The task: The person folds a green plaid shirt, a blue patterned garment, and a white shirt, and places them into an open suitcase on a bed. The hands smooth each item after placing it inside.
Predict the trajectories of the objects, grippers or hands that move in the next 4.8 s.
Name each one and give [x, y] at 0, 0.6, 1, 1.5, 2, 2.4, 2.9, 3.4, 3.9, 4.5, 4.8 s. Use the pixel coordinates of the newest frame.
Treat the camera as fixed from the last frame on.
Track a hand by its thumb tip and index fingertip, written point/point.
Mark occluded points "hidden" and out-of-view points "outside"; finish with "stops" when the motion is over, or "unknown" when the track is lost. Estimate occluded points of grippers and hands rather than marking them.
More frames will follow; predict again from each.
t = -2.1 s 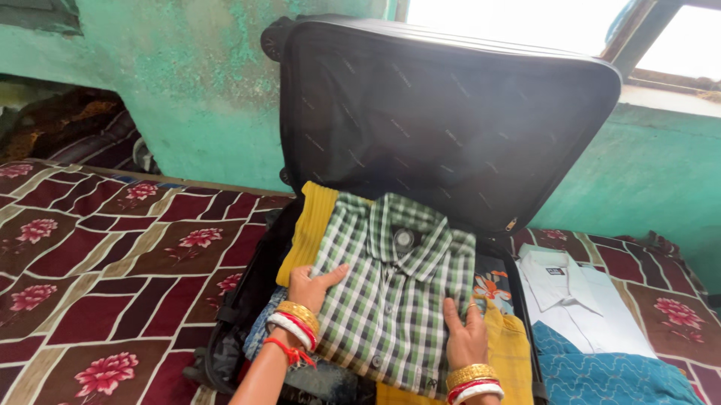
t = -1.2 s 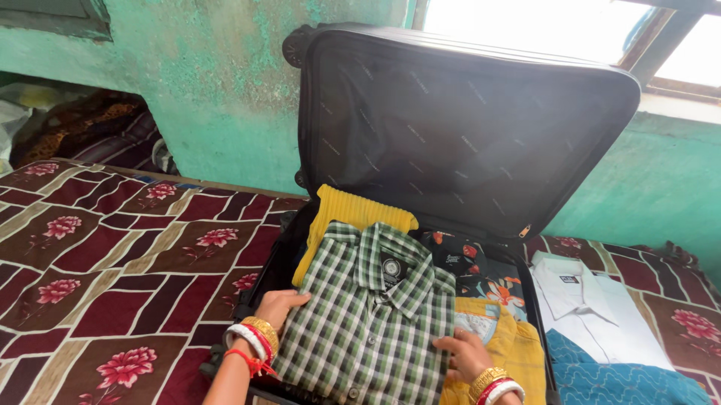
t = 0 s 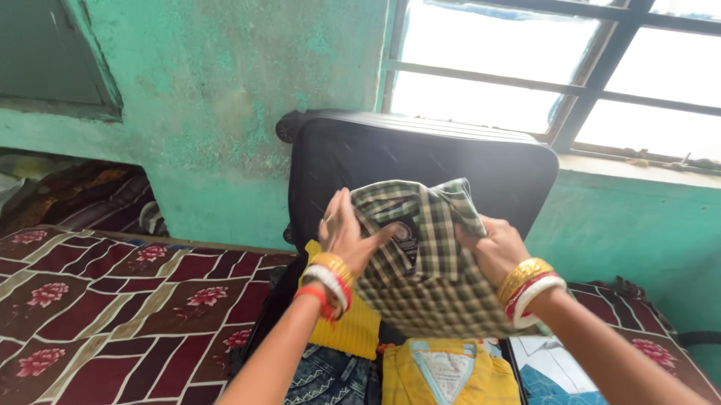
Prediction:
green plaid shirt: [434, 268] [451, 313] [457, 312] [442, 310] [450, 312] [444, 294] [440, 287] [441, 296] [452, 296] [446, 294] [423, 303]
left hand: [392, 233]/[345, 194] [469, 238]/[458, 235] [466, 215]/[455, 231] [446, 208]/[439, 215] [477, 222]/[469, 227] [461, 202]/[468, 203] [435, 196]/[439, 196] [467, 211]/[468, 210] [421, 278]/[426, 241] [439, 240]/[434, 234] [445, 247]/[440, 242]
right hand: [459, 226]/[457, 240] [492, 247]/[488, 255] [496, 239]/[506, 231] [483, 233]/[490, 227] [494, 222]/[504, 220] [482, 278]/[492, 271] [510, 288]/[539, 292] [451, 254]/[465, 248] [489, 230]/[495, 244] [523, 257]/[535, 243] [486, 269]/[516, 202]

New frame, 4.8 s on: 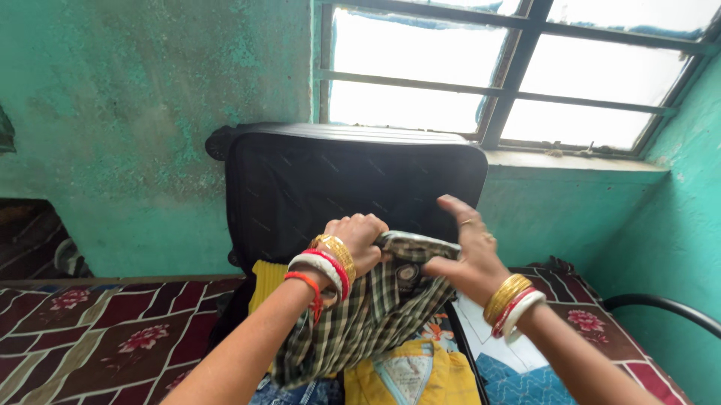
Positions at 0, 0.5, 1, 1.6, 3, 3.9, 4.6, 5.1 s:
green plaid shirt: [372, 309] [379, 311] [402, 289] [381, 291] [381, 292] [386, 287] [375, 296] [396, 275]
left hand: [386, 251]/[382, 246] [396, 258]/[394, 243] [370, 256]/[362, 230] [387, 200]/[381, 193] [399, 214]/[398, 208] [404, 248]/[395, 231] [405, 234]/[398, 236] [340, 292]/[340, 269]
right hand: [426, 266]/[444, 199] [400, 271]/[418, 258] [424, 255]/[434, 240] [411, 262]/[422, 244] [405, 252]/[414, 223] [412, 227]/[421, 231] [403, 245]/[416, 221] [434, 221]/[440, 220]

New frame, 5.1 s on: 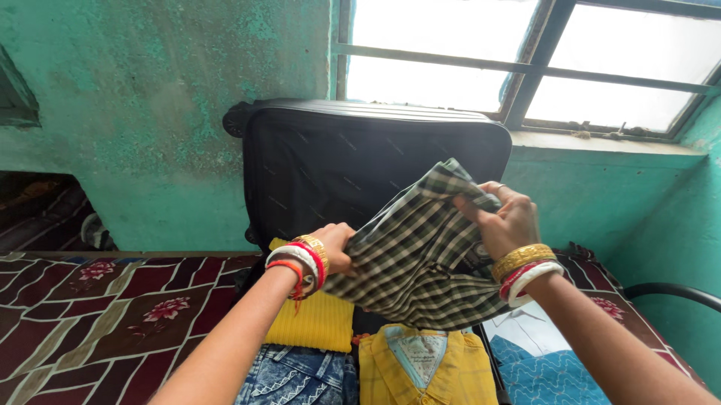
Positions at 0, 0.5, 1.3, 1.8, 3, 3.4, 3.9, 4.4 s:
green plaid shirt: [415, 256] [408, 266] [397, 253] [392, 252] [405, 273] [404, 259] [419, 250] [426, 268]
left hand: [356, 271]/[356, 249] [417, 243]/[406, 225] [415, 190]/[410, 194] [391, 185]/[389, 180] [413, 218]/[407, 206] [393, 201]/[396, 199] [388, 203]/[378, 204] [428, 232]/[415, 221]
right hand: [457, 202]/[463, 200] [449, 201]/[454, 197] [451, 244]/[450, 207] [454, 227]/[459, 234] [442, 243]/[460, 192] [460, 265]/[478, 205] [466, 206]/[461, 208] [453, 206]/[452, 204]

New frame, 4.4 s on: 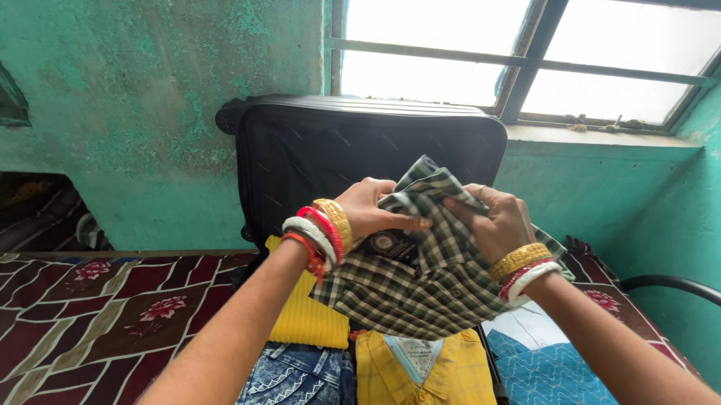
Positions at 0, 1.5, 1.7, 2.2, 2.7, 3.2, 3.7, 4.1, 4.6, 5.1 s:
green plaid shirt: [422, 264] [407, 258] [406, 259] [411, 259] [416, 265] [417, 256] [430, 241] [420, 226] [411, 231] [410, 255]
left hand: [423, 228]/[411, 218] [401, 178]/[401, 180] [407, 177]/[406, 184] [408, 174]/[406, 182] [401, 183]/[400, 196] [381, 223]/[370, 233] [339, 262]/[338, 248] [324, 222]/[314, 220] [321, 234]/[332, 241] [337, 229]/[336, 250]
right hand: [449, 202]/[448, 200] [435, 245]/[451, 225] [429, 228]/[439, 210] [430, 215]/[442, 220] [414, 224]/[436, 242] [425, 210]/[440, 224] [453, 194]/[471, 218] [457, 186]/[465, 204] [444, 200]/[446, 205] [458, 201]/[467, 214]

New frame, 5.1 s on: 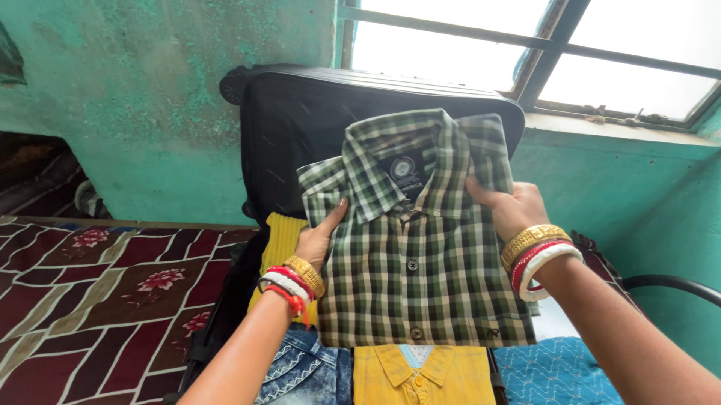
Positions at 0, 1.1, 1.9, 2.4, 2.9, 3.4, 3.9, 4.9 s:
green plaid shirt: [415, 236] [374, 288] [317, 331] [316, 335] [316, 323] stops
left hand: [341, 206]/[339, 228] [332, 246]/[318, 235] [274, 303]/[249, 282] [266, 311]/[235, 282] [309, 325]/[294, 284] [309, 331]/[295, 287] [302, 330]/[292, 286] outside/[564, 376]
right hand: [469, 184]/[477, 199] [430, 247]/[443, 251] [380, 325]/[397, 323] [378, 328]/[397, 316] [333, 349]/[353, 297] [318, 369]/[349, 303] [317, 367]/[350, 306] [582, 385]/[629, 398]

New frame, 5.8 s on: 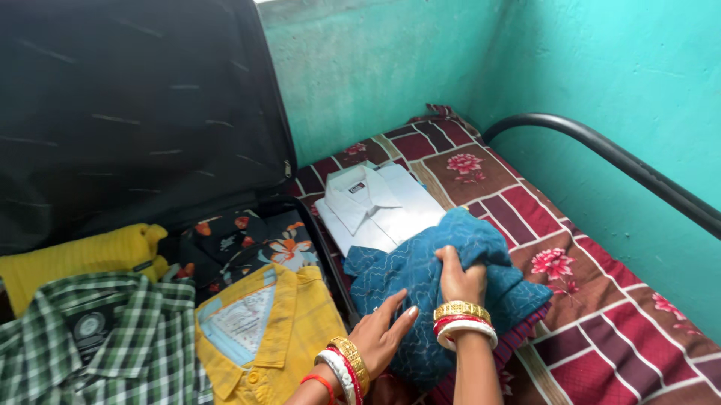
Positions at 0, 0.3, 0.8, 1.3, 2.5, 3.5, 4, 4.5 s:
blue patterned garment: [439, 287] [397, 243] [79, 175] outside outside [73, 328] outside outside
left hand: [415, 313]/[400, 288] [389, 314]/[339, 223] [283, 264]/[164, 160] outside [25, 213]/[44, 206] outside/[24, 196] [57, 269]/[72, 202] outside
right hand: [440, 247]/[452, 259] [351, 207]/[355, 198] [86, 45]/[117, 31] unknown

